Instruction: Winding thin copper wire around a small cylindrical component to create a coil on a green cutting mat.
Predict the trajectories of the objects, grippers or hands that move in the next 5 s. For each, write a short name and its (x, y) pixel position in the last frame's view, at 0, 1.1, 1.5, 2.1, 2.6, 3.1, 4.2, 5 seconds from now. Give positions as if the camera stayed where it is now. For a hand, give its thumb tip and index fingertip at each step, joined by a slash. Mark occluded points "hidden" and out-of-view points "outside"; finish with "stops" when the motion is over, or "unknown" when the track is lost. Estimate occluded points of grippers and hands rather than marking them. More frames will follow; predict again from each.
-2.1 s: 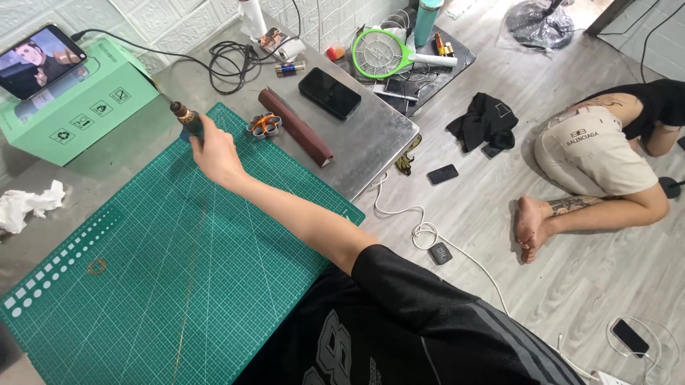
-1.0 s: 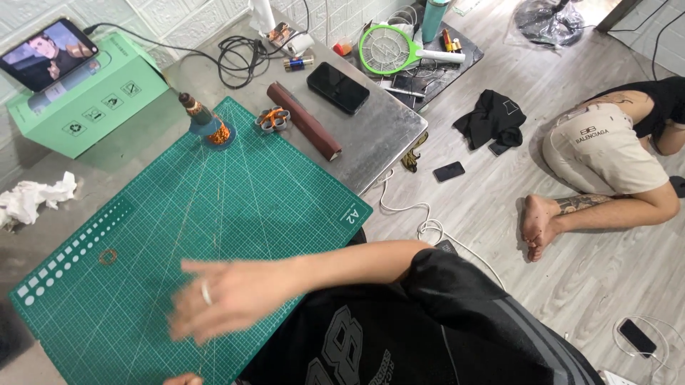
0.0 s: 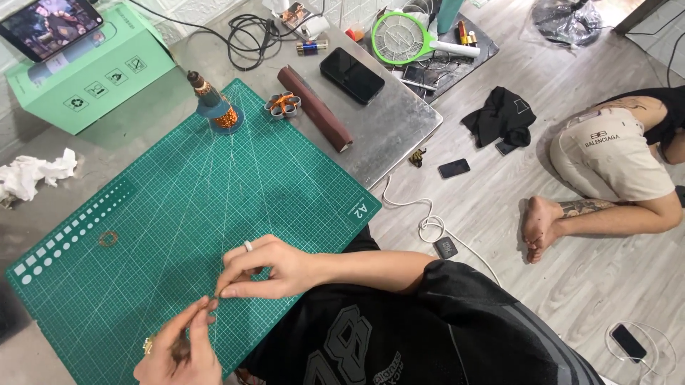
thin copper wire strand: (213, 298) (229, 249) (225, 262) (242, 253) (257, 259) (271, 250) (285, 234) (278, 235)
left hand: (200, 305)/(200, 298) (216, 260)/(201, 254) (219, 264)/(208, 263) (185, 249)/(190, 234) (219, 178)/(242, 169) (230, 142)/(245, 142) (218, 88)/(207, 81) (235, 110)/(196, 87)
right hand: (226, 294)/(216, 294) (235, 248)/(236, 248) (234, 258)/(230, 257) (234, 321)/(226, 326) (242, 364)/(236, 366) (269, 353)/(259, 349) (293, 307)/(287, 304) (293, 303)/(292, 304)

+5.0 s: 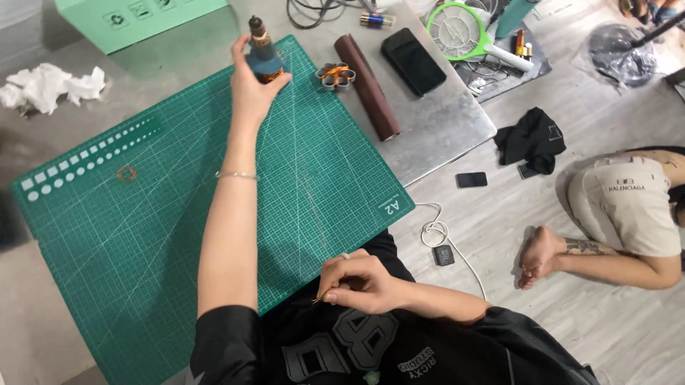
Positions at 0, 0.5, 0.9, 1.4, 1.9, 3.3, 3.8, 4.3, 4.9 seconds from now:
motor rotor with copper windings and blue collar: (265, 60) (217, 90) (204, 104) (204, 104) (211, 105) (196, 136) stops
thin copper wire strand: (319, 222) (295, 255) (284, 266) (283, 267) (297, 276) (277, 248) (244, 196) (229, 137) (224, 190)
left hand: (289, 73)/(254, 37) (240, 96)/(204, 73) (191, 131)/(209, 133) (210, 114)/(223, 114) (210, 97)/(199, 102) (229, 137)/(244, 139) (238, 134)/(251, 141) (237, 134)/(235, 157) (200, 127)/(203, 122)
right hand: (323, 297)/(320, 297) (310, 329)/(307, 327) (303, 332)/(300, 332) (307, 340)/(302, 340) (314, 345)/(308, 343) (305, 351)/(300, 350) (327, 267)/(311, 257) (223, 128)/(239, 134) (245, 98)/(245, 105)

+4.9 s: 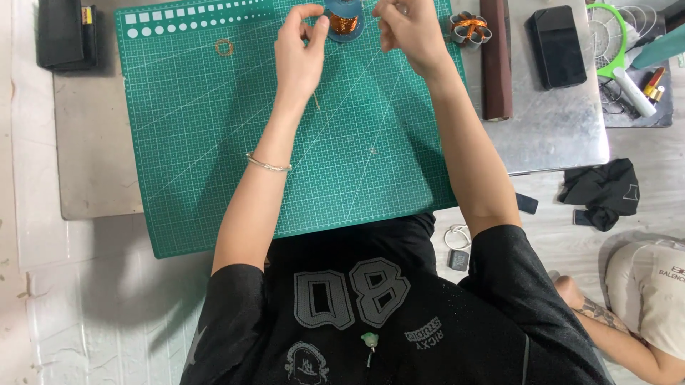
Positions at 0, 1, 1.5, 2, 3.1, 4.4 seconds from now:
thin copper wire strand: (317, 98) (283, 107) (314, 72) hidden (411, 94) hidden
left hand: (326, 20)/(328, 16) outside unknown
right hand: (381, 7)/(379, 15) (386, 5)/(386, 13) (377, 15)/(374, 29) (347, 38)/(354, 46) (291, 47)/(284, 63) (275, 66)/(263, 64)

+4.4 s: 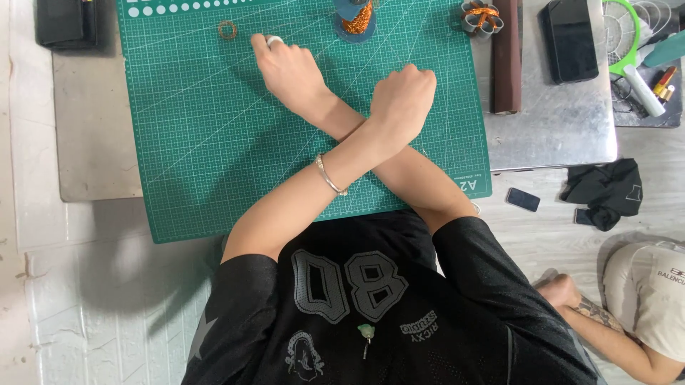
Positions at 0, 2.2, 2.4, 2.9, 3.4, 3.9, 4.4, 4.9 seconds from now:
left hand: (402, 94)/(414, 103) (426, 222)/(437, 227) (376, 10)/outside outside outside outside outside outside
right hand: (281, 54)/(268, 52) outside (374, 8)/outside outside outside outside outside outside/(375, 2)

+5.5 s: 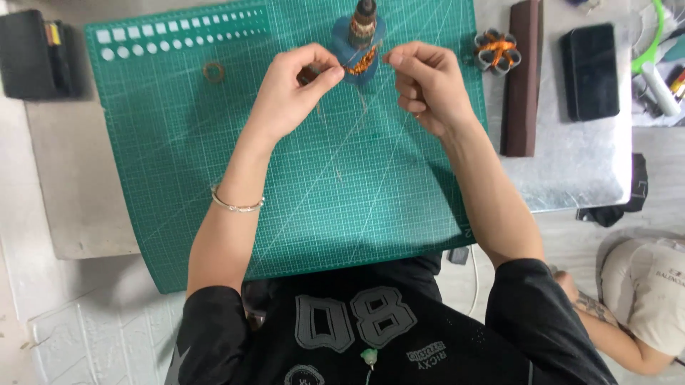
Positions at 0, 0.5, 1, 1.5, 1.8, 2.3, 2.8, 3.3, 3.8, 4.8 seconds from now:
thin copper wire strand: (362, 91) (337, 72) (339, 54) (304, 66) (304, 70) (387, 53) (390, 59) (371, 57) (396, 53) (433, 49)
left hand: (343, 66)/(340, 79) (316, 74)/(313, 78) (310, 59)/(316, 64) (229, 97)/(226, 124) (180, 140)/(188, 158) (235, 131)/(195, 76) (353, 67)/(337, 49) (343, 68)/(344, 83) (279, 92)/(287, 107) (144, 159)/(153, 177)
right hand: (393, 53)/(390, 62) (411, 49)/(406, 52) (400, 56)/(395, 58) (411, 52)/(413, 63) (422, 48)/(418, 58) (402, 60)/(399, 61) (398, 64)/(398, 60) (422, 58)/(420, 56) (502, 63)/(496, 54) (663, 94)/(664, 100)

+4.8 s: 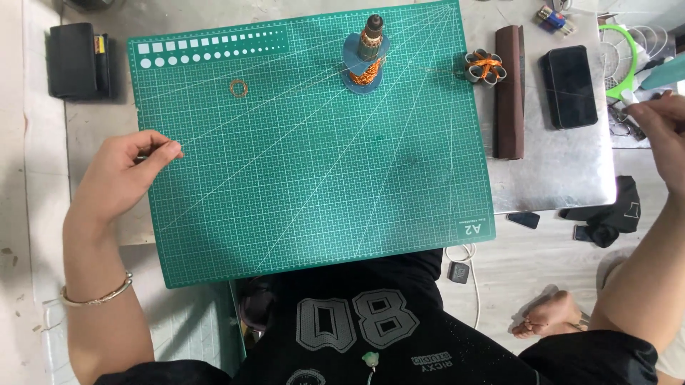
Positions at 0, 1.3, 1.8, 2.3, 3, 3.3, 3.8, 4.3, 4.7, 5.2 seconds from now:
thin copper wire strand: (428, 60) (552, 105) hidden hidden (375, 59) stops
left hand: (177, 146)/(182, 164) (119, 169)/(124, 176) (156, 184)/(161, 183) (331, 47)/(334, 28) (369, 53)/(372, 34) (368, 48)/(363, 40) (369, 59)/(365, 60) (366, 59)/(361, 59) stops

